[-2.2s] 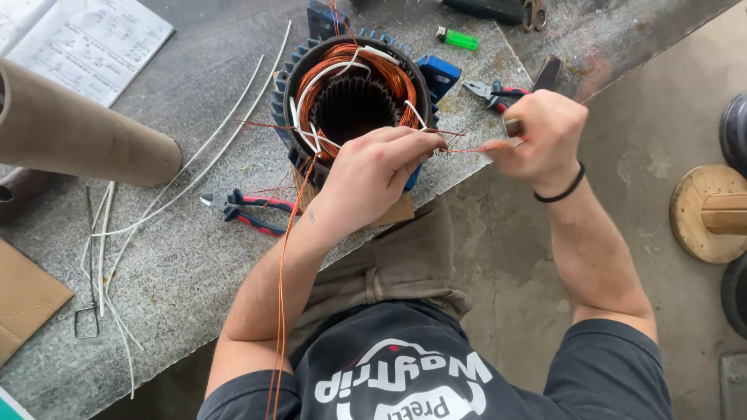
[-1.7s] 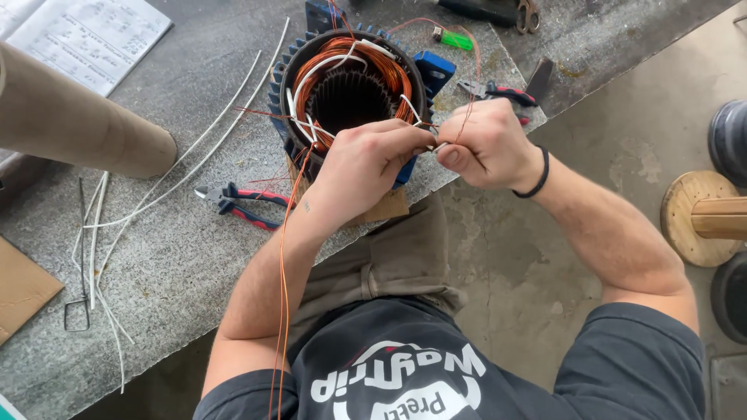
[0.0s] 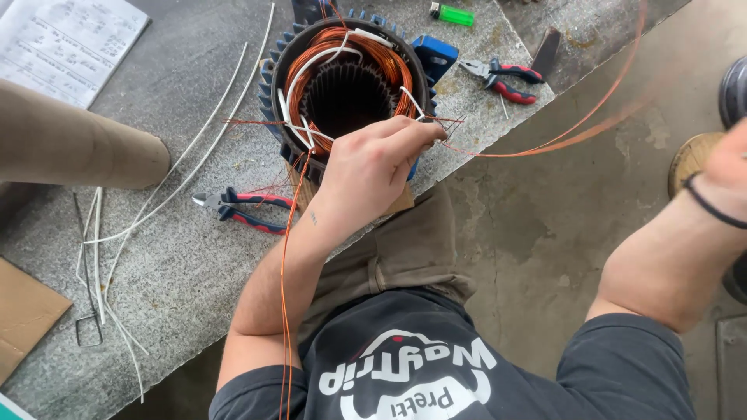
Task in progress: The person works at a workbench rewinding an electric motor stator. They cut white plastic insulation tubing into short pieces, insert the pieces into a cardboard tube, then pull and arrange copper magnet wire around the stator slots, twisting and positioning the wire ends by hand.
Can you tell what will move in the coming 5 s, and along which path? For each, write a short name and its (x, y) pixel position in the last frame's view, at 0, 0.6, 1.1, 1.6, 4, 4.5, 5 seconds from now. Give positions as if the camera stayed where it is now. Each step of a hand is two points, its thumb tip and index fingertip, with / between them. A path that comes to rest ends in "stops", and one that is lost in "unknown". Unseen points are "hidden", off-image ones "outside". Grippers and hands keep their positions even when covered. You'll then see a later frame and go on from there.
blue motor stator with copper windings: (347, 96) (347, 96) (347, 96) (347, 96) (357, 125) (339, 119) (345, 120)
long copper wire lead: (502, 154) (465, 112) (488, 101) (512, 135) (506, 60) (491, 49) (462, 48)
slim metal scraper tool: hidden (540, 112) (557, 99) (581, 185) hidden hidden (557, 61)
left hand: (422, 147)/(441, 132) (418, 142)/(438, 124) (438, 139)/(470, 108) (452, 152)/(467, 137) (446, 108)/(470, 84) (429, 96)/(438, 83) (407, 91)/(409, 70)

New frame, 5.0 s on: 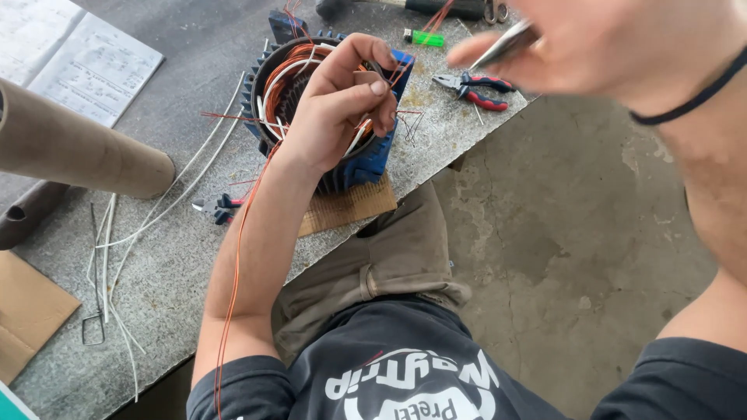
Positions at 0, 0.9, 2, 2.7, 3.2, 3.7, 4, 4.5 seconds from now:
blue motor stator with copper windings: (317, 107) (307, 100) (306, 100) (318, 99) (309, 99) (312, 89) stops
long copper wire lead: (420, 41) (473, 46) (495, 68) (433, 52) (390, 55) (396, 62) (401, 68) (441, 96)
slim metal scraper tool: (504, 44) outside hidden hidden (456, 131) hidden hidden hidden
left hand: (379, 85)/(381, 67) (408, 98)/(413, 82) (386, 77)/(396, 76) (386, 106)/(401, 85) (366, 94)/(364, 81) (375, 99)/(371, 95) (377, 107)/(375, 100) (375, 109)/(372, 102)
right hand: (553, 44)/(555, 21) (554, 24)/(562, 18) unknown

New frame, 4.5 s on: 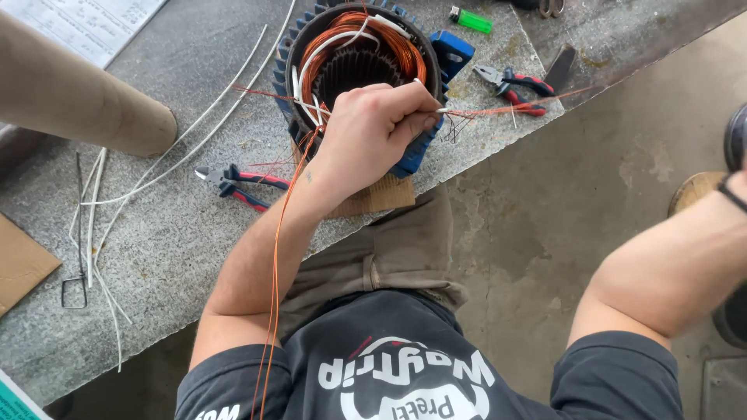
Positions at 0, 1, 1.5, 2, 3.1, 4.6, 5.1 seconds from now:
long copper wire lead: (502, 110) (486, 105) (500, 90) (508, 95) (486, 97) (482, 112) (490, 2)
slim metal scraper tool: hidden hidden hidden (453, 114) (497, 105) (438, 232) (420, 218)
left hand: (434, 116)/(434, 108) (435, 117)/(432, 111) (443, 117)/(438, 111) (439, 123)/(439, 113) (450, 121)/(445, 115) (673, 143)/(654, 131) (456, 287)/(465, 276)
right hand: outside/(684, 101) (569, 84)/(531, 117) (569, 110)/(567, 98) (438, 129)/(475, 93) (474, 120)/(498, 102) (430, 200)/(422, 212) (437, 197)/(438, 200)

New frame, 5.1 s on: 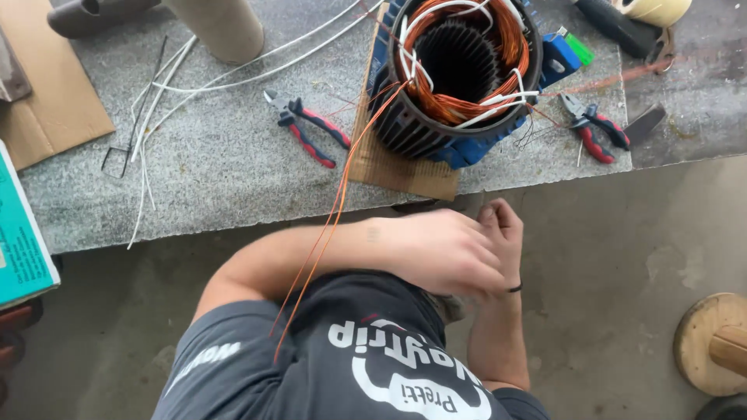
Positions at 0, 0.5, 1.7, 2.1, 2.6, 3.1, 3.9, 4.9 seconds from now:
blue motor stator with copper windings: (453, 64) (453, 64) (427, 95) (476, 50) stops
small cardboard mat: (399, 169) (399, 169) (407, 187) (441, 160) stops
long copper wire lead: (347, 169) (347, 169) (414, 144) (737, 53) (647, 135) (611, 110) (588, 37) (451, 65)
slim metal scraper tool: (457, 224) (447, 198) hidden (535, 177) hidden hidden hidden hidden
left hand: (474, 296)/(488, 288) (327, 128)/(322, 96) (399, 110)/(406, 99) (488, 56)/(498, 38) (506, 104)/(524, 92) (500, 77)/(523, 68) (491, 43)/(521, 15) (453, 12)/(475, 12)
right hand: (478, 214)/(476, 218) (423, 185)/(433, 183) (468, 144)/(466, 125) (526, 174)/(528, 163) (552, 119)/(570, 106) (554, 98)/(565, 81) (530, 50)/(525, 43) (446, 76)/(448, 56)

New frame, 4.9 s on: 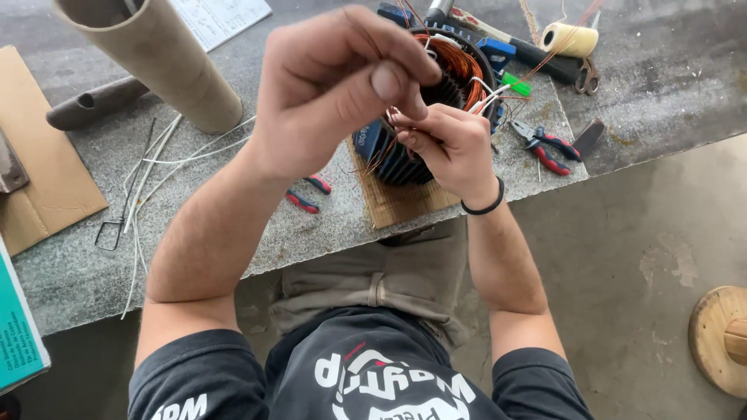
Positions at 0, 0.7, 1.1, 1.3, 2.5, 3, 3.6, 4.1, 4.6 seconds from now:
long copper wire lead: (403, 123) (398, 126) (488, 37) (468, 34) (467, 101) (539, 80) (515, 106) (490, 85) (496, 116)
left hand: (393, 89)/(409, 87) (495, 38)/(520, 33) (461, 70)/(469, 38) (445, 66)/(448, 53) (454, 56)/(444, 46) (434, 96)/(452, 84) (464, 120)/(436, 102) (427, 145)/(438, 114) (441, 111)/(442, 100)
right hand: (403, 129)/(402, 114) (410, 127)/(411, 121) (444, 91)/(486, 57) (446, 83)/(479, 59) (464, 129)/(472, 127) (445, 104)/(450, 103) (480, 145)/(474, 140) (518, 98)/(517, 84) (457, 154)/(432, 150)

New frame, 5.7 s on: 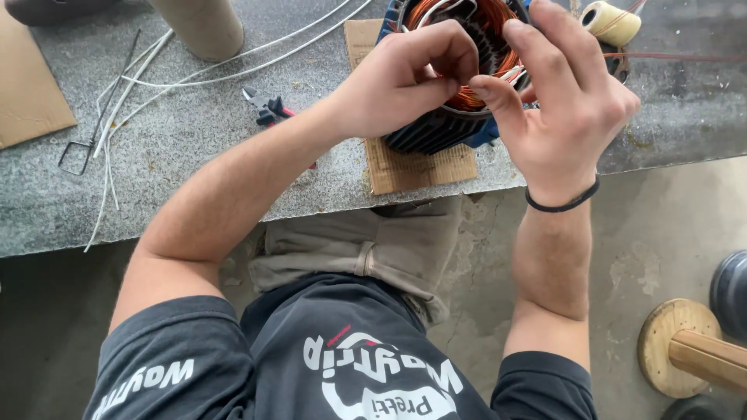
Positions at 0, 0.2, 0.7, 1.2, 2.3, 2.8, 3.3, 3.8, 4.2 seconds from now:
long copper wire lead: (630, 55) (640, 109) (638, 110) (492, 47) (344, 77) (353, 183) (320, 157) stops
left hand: (449, 86)/(463, 73) (457, 63)/(456, 64) (455, 88)/(471, 84) (422, 64)/(428, 62) (325, 91)/(335, 86) (372, 219)/(378, 196) (413, 192)/(431, 181) (391, 229)/(401, 232) (431, 253)/(430, 247)
right hand: (478, 75)/(516, 27) (499, 107)/(513, 103) (510, 111)/(513, 96) (596, 131)/(715, 82) (500, 208)/(516, 204) (386, 275)/(370, 256) (386, 297)/(378, 250) (493, 194)/(518, 168) (488, 165)/(499, 149)

